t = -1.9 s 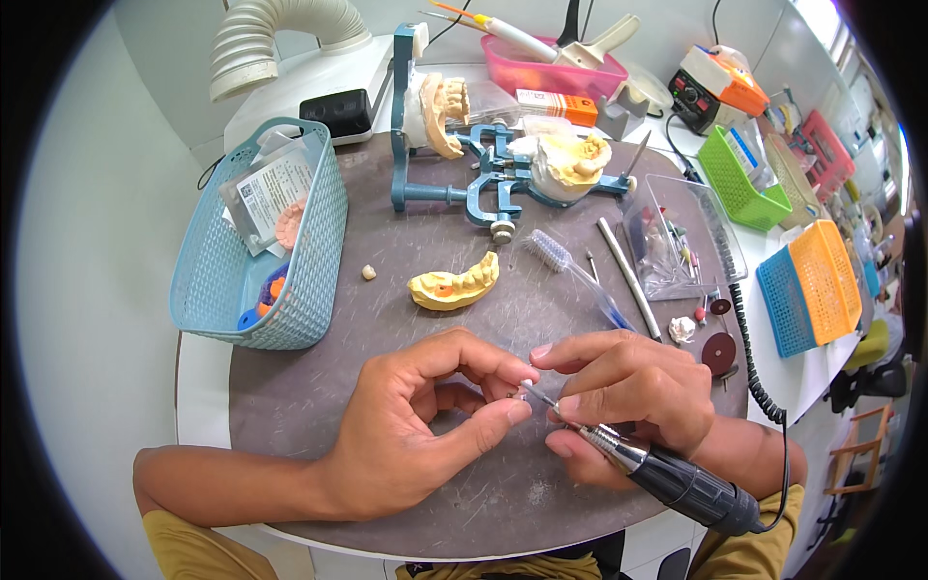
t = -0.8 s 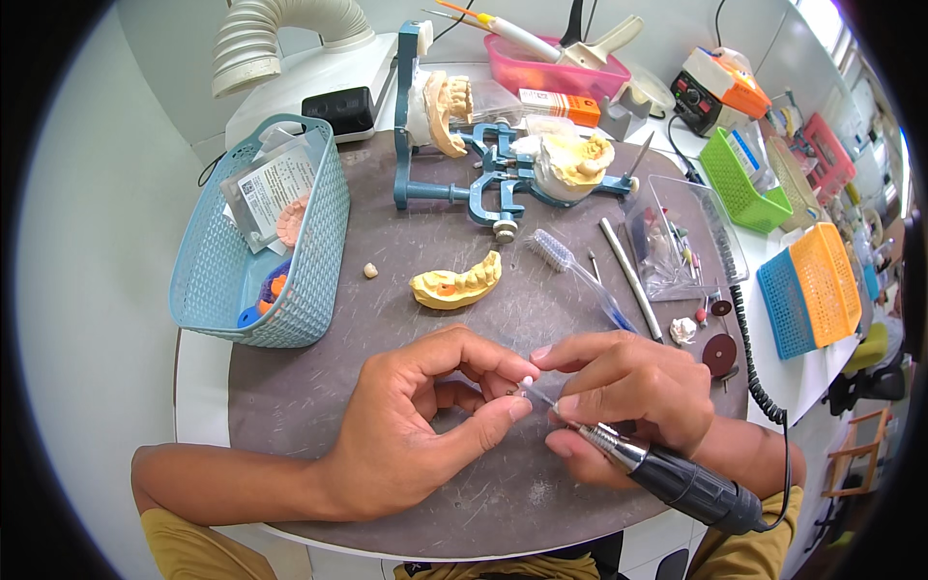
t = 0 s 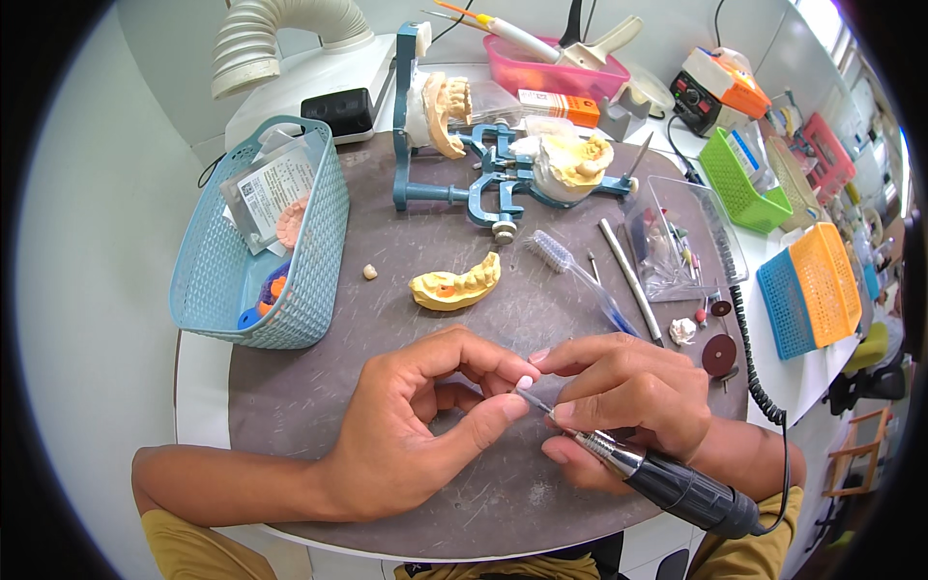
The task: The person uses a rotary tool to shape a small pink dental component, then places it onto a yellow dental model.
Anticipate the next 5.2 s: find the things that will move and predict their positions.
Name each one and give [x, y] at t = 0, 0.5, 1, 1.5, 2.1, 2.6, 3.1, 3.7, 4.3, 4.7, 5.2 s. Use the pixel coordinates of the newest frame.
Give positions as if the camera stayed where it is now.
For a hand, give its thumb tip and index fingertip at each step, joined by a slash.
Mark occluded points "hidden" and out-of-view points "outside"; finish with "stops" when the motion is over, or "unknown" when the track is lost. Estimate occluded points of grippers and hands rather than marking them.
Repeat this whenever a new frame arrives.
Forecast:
black and silver rotary handpiece: [660, 468] [661, 466] [659, 475] [660, 472] [660, 471] [660, 471] [659, 470] [657, 468] [649, 471] [628, 473] [643, 409]
small pink dental component: [523, 384] [521, 388] [524, 388] [521, 386] [520, 383] [520, 384] [519, 384] [518, 383] [490, 379] [481, 373] [453, 347]
left hand: [517, 412]/[522, 376] [520, 416]/[524, 379] [520, 413]/[524, 377] [520, 411]/[521, 377] [520, 408]/[520, 375] [518, 407]/[519, 374] [520, 408]/[518, 373] [519, 407]/[516, 372] [490, 395]/[490, 365] [484, 387]/[468, 351] [454, 358]/[447, 327]

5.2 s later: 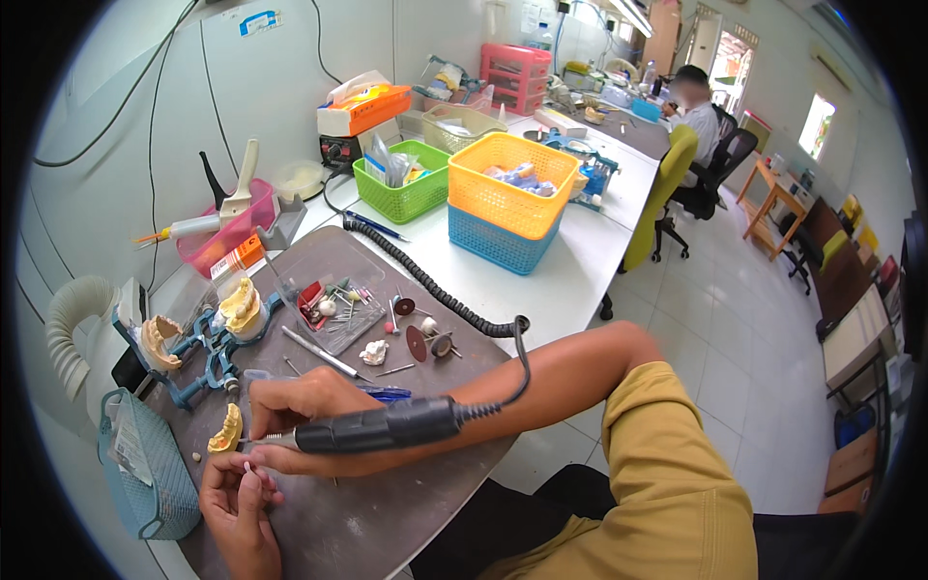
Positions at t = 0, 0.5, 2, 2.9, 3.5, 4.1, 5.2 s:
black and silver rotary handpiece: [355, 431] [449, 301] [460, 303] [364, 372] stops
small pink dental component: [248, 467] [262, 444] [290, 440] [266, 448] [270, 457] [266, 455] [266, 440]
clear and blue toothbrush: [362, 390] [362, 390] [362, 390] [362, 390] [362, 390] [362, 390] [296, 379]
left hand: [249, 473]/[241, 458] [264, 454]/[262, 441] [286, 444]/[283, 440] [267, 460]/[261, 453] [267, 467]/[261, 461] [259, 465]/[257, 460] [259, 457]/[257, 425]
right hand: [258, 457]/[268, 436] [379, 343]/[397, 355] [466, 323]/[483, 290] [260, 456]/[265, 441] [257, 445]/[266, 439] [292, 452]/[267, 452] [312, 419]/[305, 401]

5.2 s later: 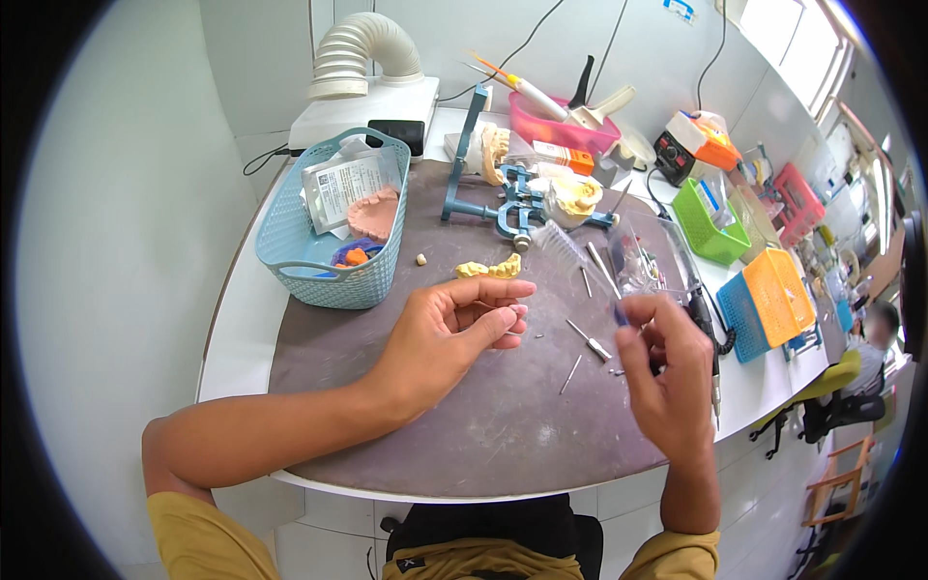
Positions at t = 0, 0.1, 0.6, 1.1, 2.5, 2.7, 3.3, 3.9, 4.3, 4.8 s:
small pink dental component: [521, 310] [522, 313] [529, 322] [530, 325] [529, 312] [531, 314] [543, 318] [555, 322] [548, 327] [565, 302]
yellow dental arch model: [490, 268] [490, 268] [490, 268] [490, 268] [490, 268] [490, 268] [490, 268] [487, 276] [504, 287] [524, 321]
clear and blue toothbrush: [606, 294] [602, 305] [569, 276] [590, 287] [616, 307] [611, 307] [607, 318] [607, 318] [607, 318] hidden
left hand: [516, 319]/[528, 293] [517, 319]/[529, 292] [531, 334]/[539, 309] [528, 335]/[533, 314] [526, 326]/[531, 303] [527, 329]/[530, 301] [478, 289]/[475, 266] [467, 298]/[473, 267] [496, 291]/[489, 258] [515, 318]/[510, 289]
right hand: [611, 335]/[617, 318] [580, 348]/[592, 330] [538, 322]/[559, 314] [591, 325]/[591, 304] [637, 331]/[632, 308] [623, 319]/[615, 295] [566, 309]/[564, 300] [592, 298]/[597, 293] [558, 329]/[561, 320] [563, 308]/[565, 296]

